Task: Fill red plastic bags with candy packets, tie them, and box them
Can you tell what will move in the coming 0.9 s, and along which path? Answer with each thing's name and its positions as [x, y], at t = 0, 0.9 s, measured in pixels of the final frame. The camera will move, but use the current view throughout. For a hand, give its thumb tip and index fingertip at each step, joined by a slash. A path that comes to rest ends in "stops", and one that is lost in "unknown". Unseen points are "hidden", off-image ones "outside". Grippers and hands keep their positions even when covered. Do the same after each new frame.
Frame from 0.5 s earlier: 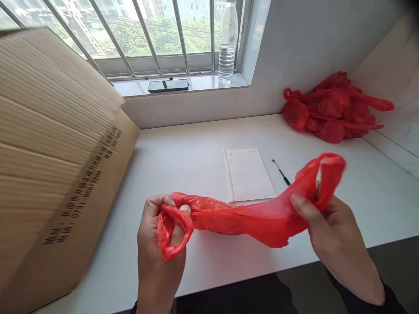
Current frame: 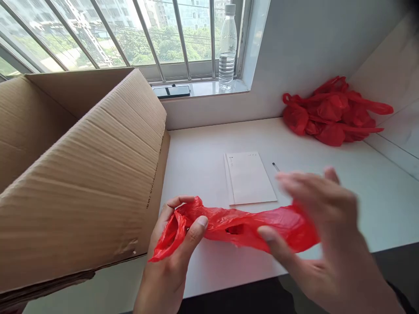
red plastic bag with candy: [236, 229] [221, 240]
left hand: [205, 216]/[193, 202] [195, 218]/[189, 244]
right hand: [264, 214]/[271, 182] [251, 180]/[252, 187]

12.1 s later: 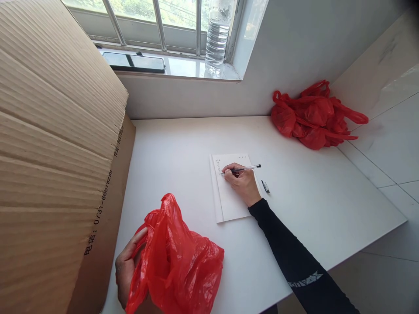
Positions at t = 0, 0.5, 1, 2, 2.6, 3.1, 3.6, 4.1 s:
red plastic bag with candy: hidden hidden [176, 266] [176, 266] [171, 296] outside stops
black and clear pen: [242, 169] [246, 170] [241, 170] [263, 178] [290, 196] [287, 270] [327, 264] [294, 268]
clear pen cap with black clip: [265, 187] [265, 187] [265, 187] hidden hidden [253, 263] [257, 261] [265, 283]
right hand: [227, 172]/[224, 175] [230, 169]/[226, 172] [223, 168]/[223, 173] [254, 164]/[245, 160] [275, 187]/[275, 186] [256, 246]/[256, 247] [313, 239]/[280, 245] [282, 241]/[257, 254]

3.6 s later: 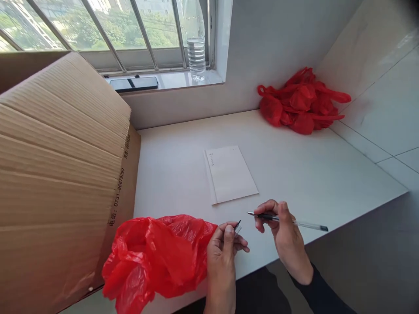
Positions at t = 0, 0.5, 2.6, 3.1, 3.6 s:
red plastic bag with candy: [157, 259] [157, 259] [181, 261] [178, 265] [197, 260]
black and clear pen: [288, 221] [262, 226] [266, 191] stops
clear pen cap with black clip: [237, 227] [241, 240] [271, 206] stops
right hand: [280, 204]/[257, 215] [255, 209]/[239, 224] [270, 248]/[266, 228] [229, 262]/[208, 271] [222, 253]/[214, 272]

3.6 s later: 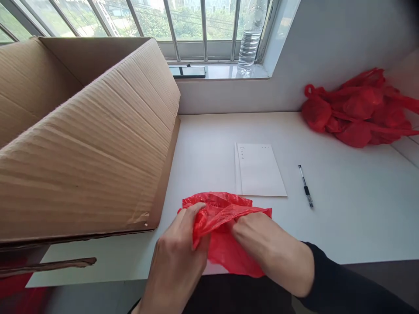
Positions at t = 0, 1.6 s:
left hand: [205, 226]/[208, 211] [202, 209]/[202, 200]
right hand: [246, 231]/[237, 243] [220, 215]/[211, 214]

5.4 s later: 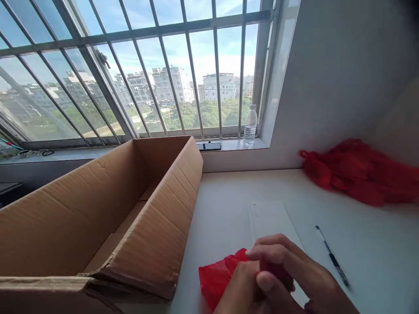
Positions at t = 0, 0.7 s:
red plastic bag with candy: [226, 277] [261, 268]
left hand: [287, 279]/[283, 286] [273, 266]/[274, 272]
right hand: [264, 267]/[251, 256] [276, 256]/[261, 239]

